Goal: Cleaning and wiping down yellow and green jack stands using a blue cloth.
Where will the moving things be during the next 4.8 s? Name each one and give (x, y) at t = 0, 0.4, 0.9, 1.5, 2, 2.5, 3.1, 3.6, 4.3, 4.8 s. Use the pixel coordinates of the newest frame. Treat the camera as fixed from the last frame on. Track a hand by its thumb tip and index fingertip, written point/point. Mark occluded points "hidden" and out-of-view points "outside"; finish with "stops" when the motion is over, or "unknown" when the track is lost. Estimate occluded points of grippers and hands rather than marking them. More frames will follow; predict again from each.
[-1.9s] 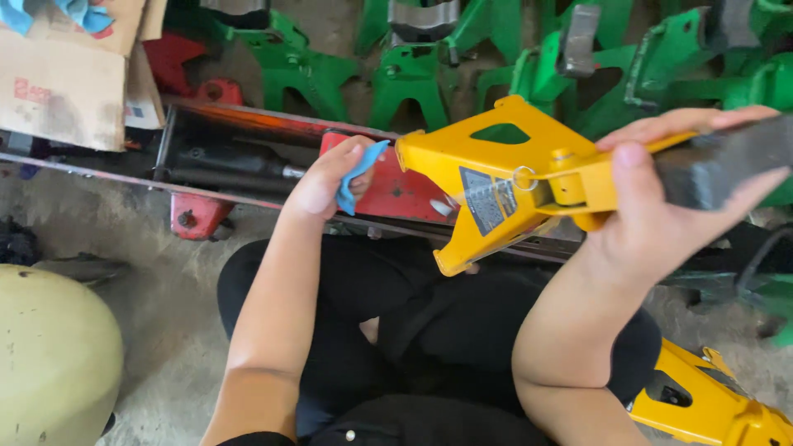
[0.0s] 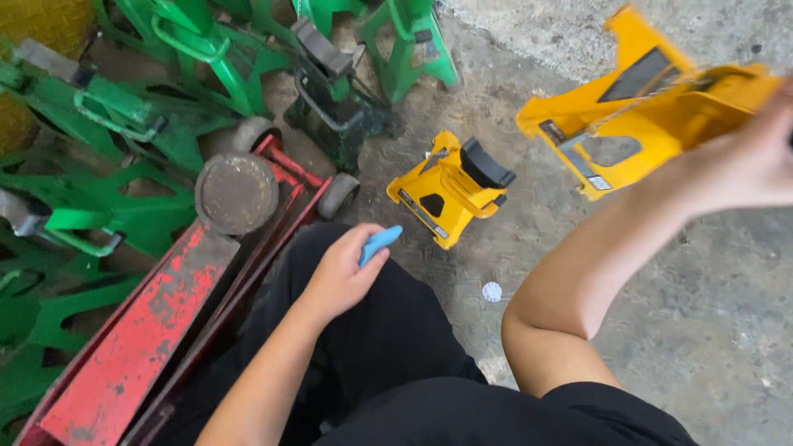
yellow jack stand: hidden (584, 91) (576, 78) (569, 72) (582, 75) (593, 76) stops
green jack stand: (409, 43) (409, 43) (409, 43) (409, 43) (409, 43) (409, 43) outside outside outside outside
blue cloth: (379, 243) (391, 230) (408, 209) (391, 217) (394, 209) (380, 218) (387, 217) (392, 208) (393, 201) (377, 205)
left hand: (386, 251)/(383, 234) (397, 238)/(395, 227) (416, 214)/(417, 209) (404, 214)/(409, 211) (402, 202)/(410, 200) (385, 203)/(397, 200) (393, 206)/(401, 206) (401, 202)/(406, 204) (400, 193)/(404, 196) (381, 195)/(389, 199)

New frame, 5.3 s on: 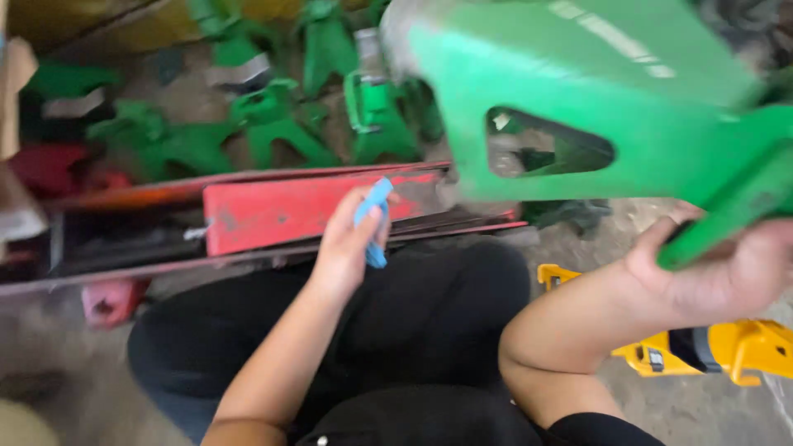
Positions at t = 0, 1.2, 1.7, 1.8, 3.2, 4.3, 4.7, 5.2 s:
green jack stand: (619, 118) (311, 230) (318, 227) (325, 230) (373, 268) (315, 261) (302, 256) (299, 263)
blue cloth: (373, 217) (276, 240) (283, 244) (278, 252) (349, 196) (282, 194) (277, 191) (285, 191)
left hand: (379, 208)/(390, 200) (283, 241)/(267, 247) (252, 240)/(276, 223) (256, 243)/(282, 221) (337, 198)/(329, 173) (306, 217)/(241, 203) (318, 237)/(255, 217) (304, 238)/(280, 235)
right hand: outside/(755, 227) (325, 219)/(332, 173) (323, 214)/(325, 167) (332, 218)/(323, 168) (377, 249)/(366, 224) (311, 219)/(282, 178) (307, 225)/(296, 189) (321, 245)/(287, 184)

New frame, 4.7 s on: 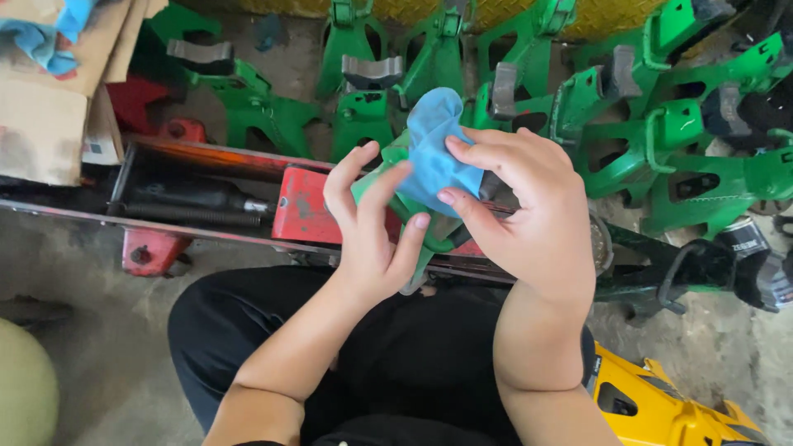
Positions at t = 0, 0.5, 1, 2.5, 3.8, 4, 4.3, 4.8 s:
green jack stand: (428, 223) (425, 229) (437, 214) (430, 219) (421, 241) (423, 237) (422, 236) (413, 231)
blue cloth: (437, 149) (439, 152) (459, 139) (451, 148) (447, 157) (442, 157) (445, 155) (422, 157)
left hand: (423, 211)/(391, 163) (419, 206)/(407, 192) (473, 168)/(470, 160) (457, 186)/(467, 180) (436, 215)/(439, 205) (425, 212)/(428, 206) (429, 209)/(427, 202) (375, 203)/(359, 190)
right hand: (442, 196)/(462, 156) (442, 221)/(461, 147) (460, 213)/(465, 142) (460, 230)/(456, 156) (415, 209)/(462, 162) (425, 212)/(464, 166) (430, 198)/(465, 169) (432, 177)/(452, 162)

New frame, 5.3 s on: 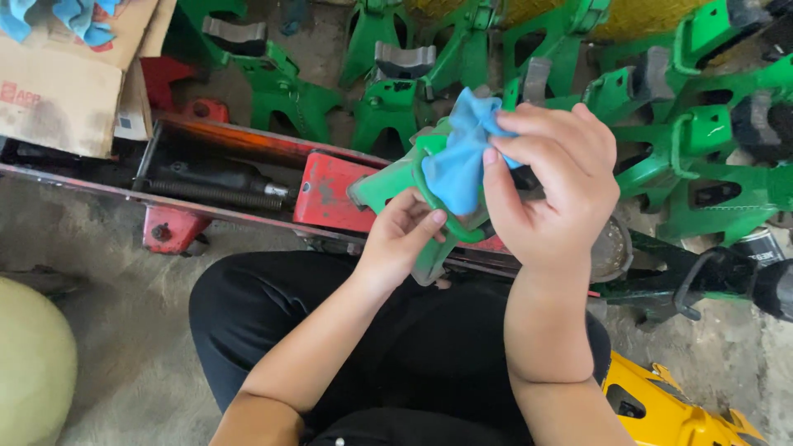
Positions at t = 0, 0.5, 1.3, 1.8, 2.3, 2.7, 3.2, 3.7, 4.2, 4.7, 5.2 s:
green jack stand: (428, 198) (445, 179) (455, 185) (452, 185) (453, 185) (454, 182) (456, 183) (453, 186) (454, 180) (456, 182) (440, 183)
blue cloth: (465, 151) (591, 97) (527, 143) (531, 139) (529, 146) (548, 153) (746, 92) (525, 130) (607, 175) (626, 118) (518, 160)
right hand: (491, 148)/(504, 147) (634, 98)/(606, 89) (566, 131)/(581, 86) (535, 169)/(588, 108) (557, 196)/(587, 158) (606, 176)/(609, 161) (642, 176)/(664, 174) (541, 216)/(575, 215) (680, 134)/(683, 137) (733, 116)/(700, 117) (491, 262)/(516, 223)

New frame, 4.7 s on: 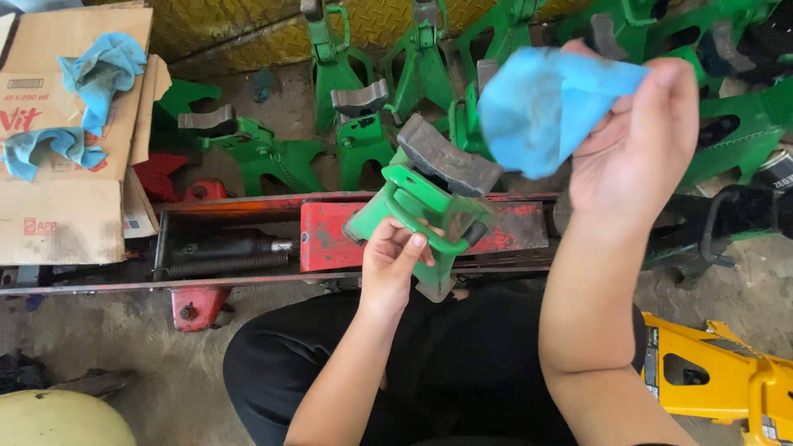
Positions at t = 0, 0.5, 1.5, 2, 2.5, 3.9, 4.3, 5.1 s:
blue cloth: (551, 105) (452, 178) (486, 167) (460, 176) (452, 172) (507, 163) (508, 115) (513, 158)
right hand: (645, 78)/(618, 85) (456, 278)/(467, 236) (535, 142)/(536, 128) (462, 205)/(466, 147) (467, 201)/(461, 193) (528, 160)/(514, 160) (530, 84)/(516, 95) (525, 121)/(519, 129)

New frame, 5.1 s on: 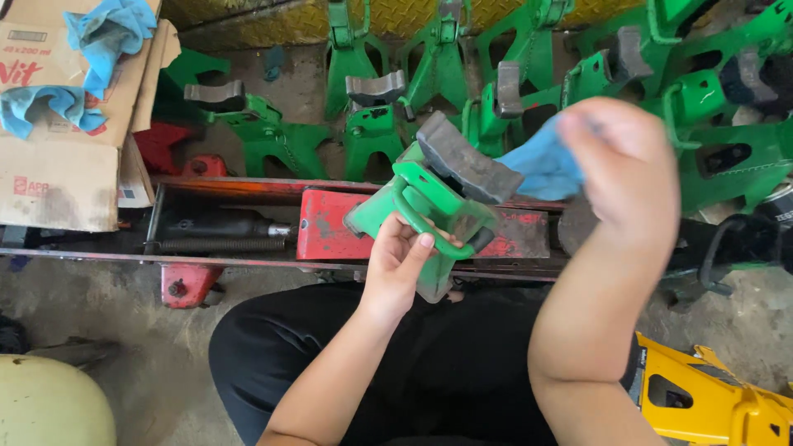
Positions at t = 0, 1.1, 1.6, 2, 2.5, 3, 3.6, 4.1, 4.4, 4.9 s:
green jack stand: (436, 198) (433, 202) (436, 190) (436, 188) (437, 186) (420, 189) (422, 181) (425, 189) (426, 196) (406, 175)
blue cloth: (545, 164) (530, 171) (376, 182) (379, 196) (378, 206) (396, 213) (398, 206) (401, 204) (401, 202) (409, 208)
left hand: (429, 237)/(428, 223) (428, 237)/(427, 223) (413, 236)/(419, 203) (402, 240)/(422, 199) (379, 238)/(397, 205) (385, 222)/(377, 207) (399, 213)/(374, 194) (390, 173)/(377, 167) (389, 182)/(373, 175) (410, 216)/(393, 209)
right hand: (564, 126)/(555, 133) (553, 150)/(533, 148) (376, 238)/(369, 208) (375, 252)/(379, 187) (369, 260)/(371, 191) (415, 275)/(387, 214) (417, 267)/(391, 202) (449, 294)/(415, 237) (488, 228)/(482, 190) (426, 198)/(430, 135)

